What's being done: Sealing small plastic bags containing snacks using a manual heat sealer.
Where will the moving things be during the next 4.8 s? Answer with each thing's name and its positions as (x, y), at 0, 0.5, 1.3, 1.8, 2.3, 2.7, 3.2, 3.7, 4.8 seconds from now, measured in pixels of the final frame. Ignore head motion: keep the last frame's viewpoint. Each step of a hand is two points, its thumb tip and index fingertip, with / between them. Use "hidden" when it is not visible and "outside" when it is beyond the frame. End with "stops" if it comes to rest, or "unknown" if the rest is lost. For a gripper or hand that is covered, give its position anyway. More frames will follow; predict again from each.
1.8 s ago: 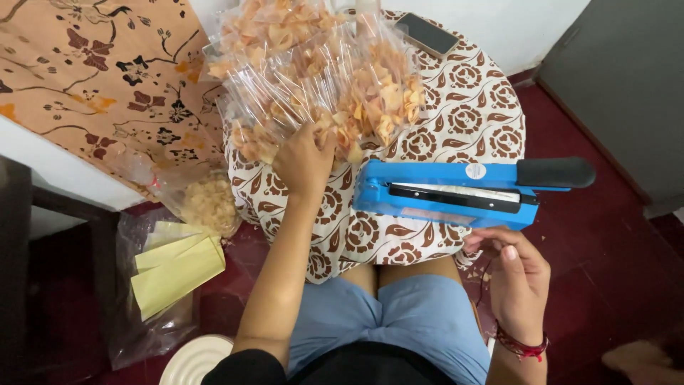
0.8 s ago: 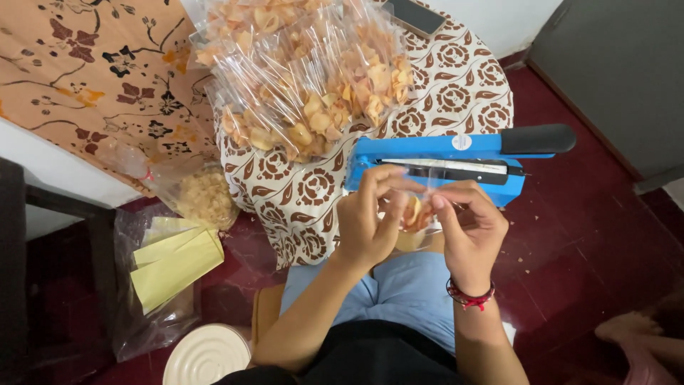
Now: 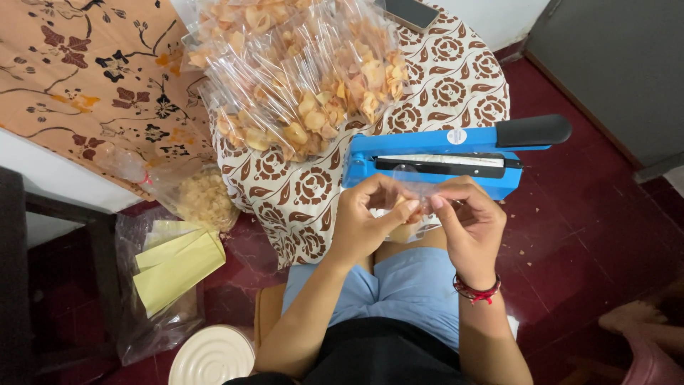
small clear bag of chips: (410, 210) (416, 213) (414, 216) (409, 221) (413, 233) (413, 234) (403, 227) (404, 215) (413, 216)
left hand: (419, 205)/(412, 197) (423, 200)/(424, 187) (420, 207)/(417, 183) (408, 194)/(412, 186) (389, 197)/(402, 183) (392, 199)/(405, 202) (390, 200)/(395, 204) (395, 194)/(398, 207) (409, 208)/(405, 221)
right hand: (434, 194)/(430, 198) (440, 192)/(434, 199) (437, 190)/(428, 194) (438, 192)/(429, 190) (443, 193)/(441, 187) (442, 202)/(437, 202) (427, 206)/(429, 203) (426, 197)/(431, 188) (410, 198)/(409, 190)

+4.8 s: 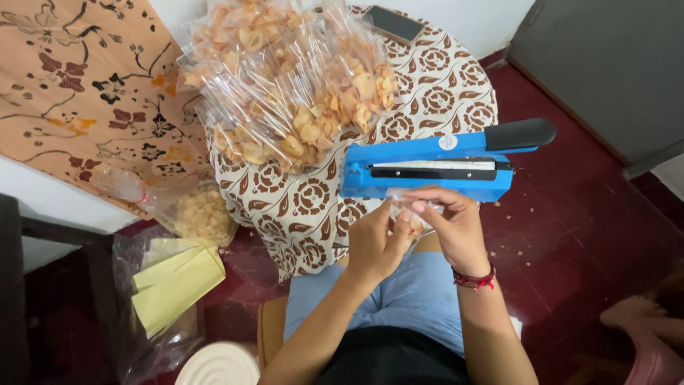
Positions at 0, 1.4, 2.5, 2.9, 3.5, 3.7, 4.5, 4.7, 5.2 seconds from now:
small clear bag of chips: (411, 221) (405, 222) (401, 203) stops
left hand: (408, 214)/(405, 227) (392, 206)/(396, 233) (402, 186)/(405, 207) (396, 180)/(401, 208) (395, 175)/(403, 203) (389, 176)/(400, 198) (387, 174)/(399, 206) (381, 174)/(398, 204) (381, 173)/(394, 213)
right hand: (408, 204)/(407, 197) (424, 201)/(422, 199) (459, 183)/(455, 184) (438, 188)/(434, 185) (408, 199)/(407, 188) (406, 198)/(409, 188) (472, 179)/(491, 157) (492, 161)/(516, 123) (492, 159)/(508, 132)

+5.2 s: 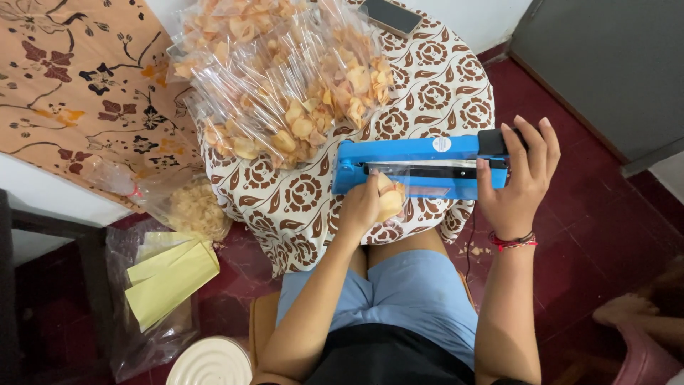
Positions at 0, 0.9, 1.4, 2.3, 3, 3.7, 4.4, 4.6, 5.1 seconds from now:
left hand: (373, 168)/(386, 209) (376, 168)/(389, 209) (377, 170)/(388, 210) (380, 171)/(390, 195) (383, 174)/(390, 201) stops
right hand: (485, 156)/(502, 128) (484, 154)/(502, 127) (484, 157)/(501, 131) (481, 163)/(496, 140) (492, 169)/(494, 142) (503, 175)/(494, 141) (497, 171)/(494, 142) (499, 169)/(495, 142) (509, 181)/(494, 145)

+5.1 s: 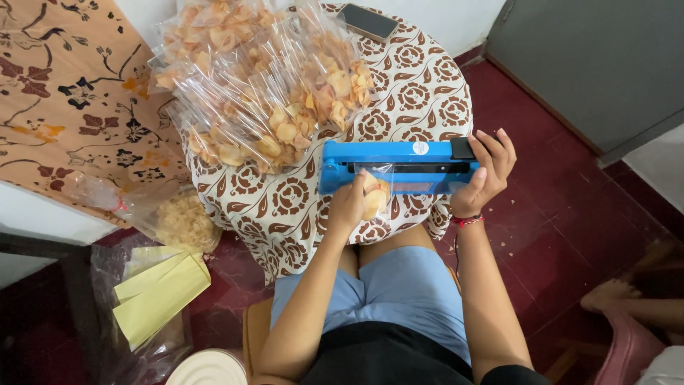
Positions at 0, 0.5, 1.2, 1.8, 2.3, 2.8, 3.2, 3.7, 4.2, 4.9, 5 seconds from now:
small clear bag of chips: (375, 195) (375, 195) (375, 195) (376, 194) (376, 194) (376, 199) (386, 211) (392, 221) (388, 223) (405, 218) (406, 216)
left hand: (362, 172)/(374, 200) (366, 174)/(376, 200) (365, 173)/(376, 201) (365, 172)/(375, 201) (364, 173)/(376, 197) (365, 175)/(379, 199) (376, 197)/(379, 219) (388, 214)/(385, 228) (387, 218)/(381, 230) (399, 229)/(399, 220) (400, 224)/(400, 218)
right hand: (483, 170)/(468, 137) (509, 181)/(469, 138) (505, 178)/(468, 138) (503, 177)/(468, 138) (499, 175)/(467, 135) (493, 161)/(471, 118) (479, 178)/(467, 170) (401, 197)/(402, 201) (407, 200)/(403, 192) (429, 184)/(432, 200) (432, 182)/(435, 194)

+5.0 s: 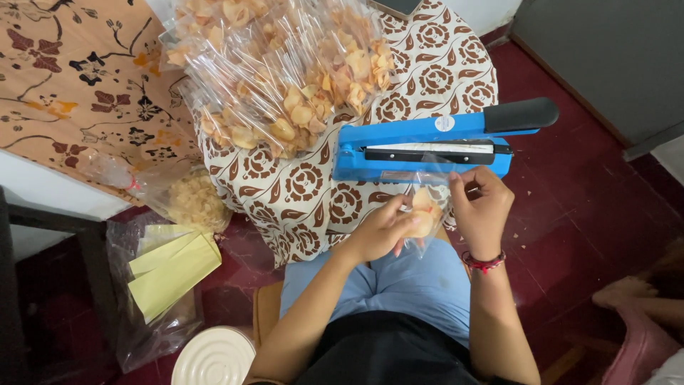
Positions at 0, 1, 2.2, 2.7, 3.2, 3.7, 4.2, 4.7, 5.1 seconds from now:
small clear bag of chips: (424, 210) (424, 182) (395, 178) stops
left hand: (418, 219)/(418, 211) (423, 183)/(418, 181) (391, 177)/(390, 177) (397, 181)/(393, 180) stops
right hand: (454, 175)/(457, 187) (456, 170)/(452, 148) (558, 123)/(521, 107) (549, 131)/(503, 116) (546, 133)/(499, 126) (541, 135)/(504, 129) (534, 138)/(515, 134) stops

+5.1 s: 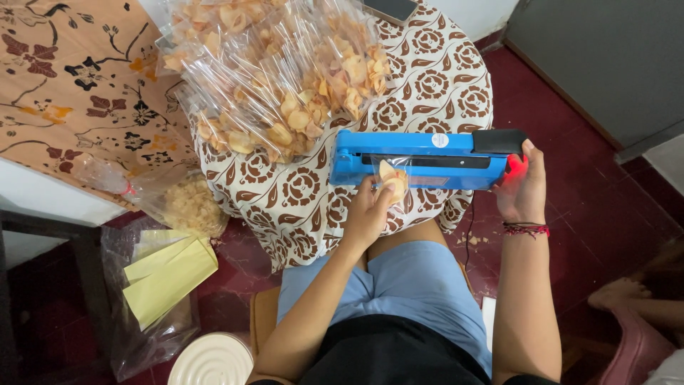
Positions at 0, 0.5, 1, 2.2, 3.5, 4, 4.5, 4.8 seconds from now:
small clear bag of chips: (393, 182) (393, 182) (393, 183) (395, 183) (404, 198) (415, 216) (419, 222) (427, 227)
left hand: (398, 186)/(390, 181) (397, 186)/(391, 181) (397, 186)/(392, 181) (399, 186)/(393, 182) (404, 208)/(404, 203) (417, 237)/(403, 211) (418, 243)/(407, 214) (427, 251)/(419, 223)
right hand: (530, 142)/(510, 140) (530, 141)/(511, 140) (528, 142)/(510, 133) (544, 128)/(527, 117) (551, 125)/(529, 107) (465, 181)/(463, 170) (433, 195)/(433, 204) (421, 206)/(420, 197)

